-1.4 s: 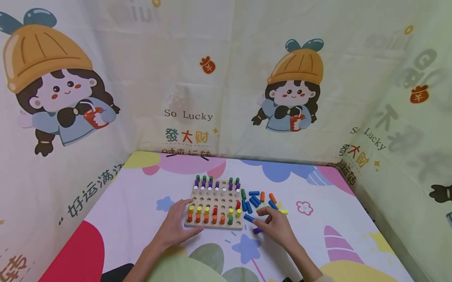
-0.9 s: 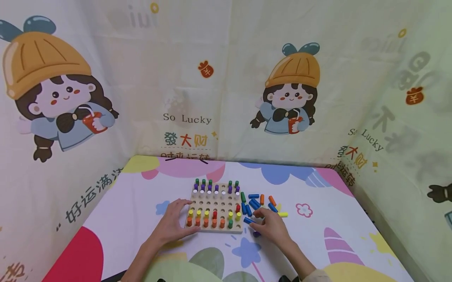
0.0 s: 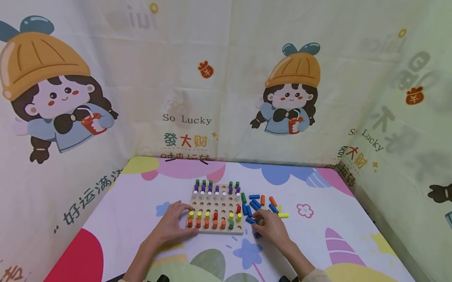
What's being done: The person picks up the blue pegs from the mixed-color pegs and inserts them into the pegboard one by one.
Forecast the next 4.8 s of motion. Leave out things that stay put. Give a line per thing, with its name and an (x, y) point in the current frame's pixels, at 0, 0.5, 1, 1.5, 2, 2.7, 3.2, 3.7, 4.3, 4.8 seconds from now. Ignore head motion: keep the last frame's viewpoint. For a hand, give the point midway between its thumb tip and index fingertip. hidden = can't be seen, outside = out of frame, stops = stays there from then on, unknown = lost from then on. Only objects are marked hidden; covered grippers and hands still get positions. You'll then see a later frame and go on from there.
blue peg: (251, 221) (254, 215) (248, 206) (240, 199) (229, 198) (216, 198) (206, 199) (201, 201) (197, 204) (196, 203)
right hand: (253, 225) (256, 220) (250, 211) (241, 204) (229, 202) (217, 203) (207, 203) (201, 205) (198, 207) (196, 204)

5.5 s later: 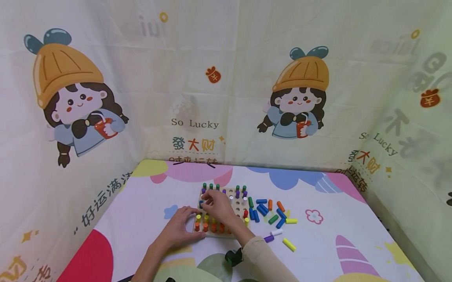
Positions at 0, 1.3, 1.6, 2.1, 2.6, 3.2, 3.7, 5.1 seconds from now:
right hand: (200, 204) (217, 204) (224, 202) (238, 201) (249, 206) (256, 216) (258, 222) (259, 223)

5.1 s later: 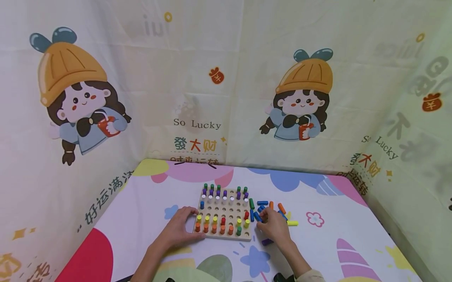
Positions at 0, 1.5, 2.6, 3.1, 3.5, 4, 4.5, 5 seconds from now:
blue peg: (257, 217) (249, 209) (228, 209) (222, 209) (218, 208) (214, 209) (212, 209) (211, 207)
right hand: (260, 224) (251, 216) (231, 214) (224, 215) (221, 213) (217, 213) (214, 212) (209, 207)

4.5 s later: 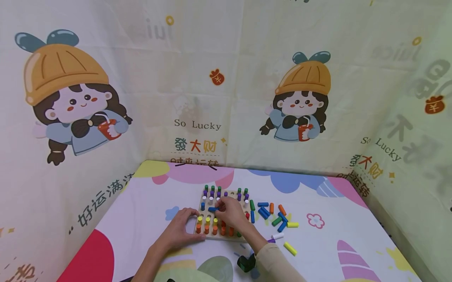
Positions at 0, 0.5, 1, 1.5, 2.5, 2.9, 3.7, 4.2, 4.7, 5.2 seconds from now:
right hand: (214, 213) (209, 207) (207, 207) (208, 208) (225, 218) (234, 219) (249, 222) stops

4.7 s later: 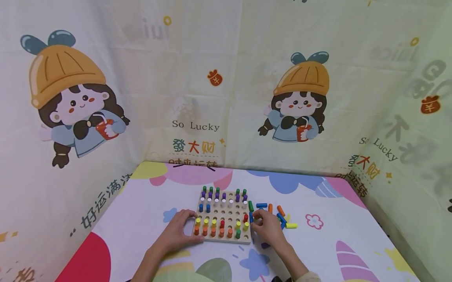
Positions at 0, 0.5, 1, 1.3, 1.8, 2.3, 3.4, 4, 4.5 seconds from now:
blue peg: (251, 218) (252, 217) (253, 215) (253, 214) (253, 212) (250, 208) (232, 208) (222, 211) (218, 211)
right hand: (251, 224) (251, 221) (255, 221) (256, 221) (256, 220) (254, 215) (234, 214) (224, 215) (219, 214)

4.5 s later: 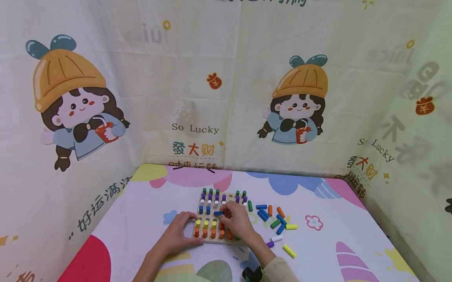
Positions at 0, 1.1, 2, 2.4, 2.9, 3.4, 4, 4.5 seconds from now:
right hand: (219, 216) (214, 213) (223, 219) (231, 217) (243, 214) (250, 214) (259, 217) (264, 220)

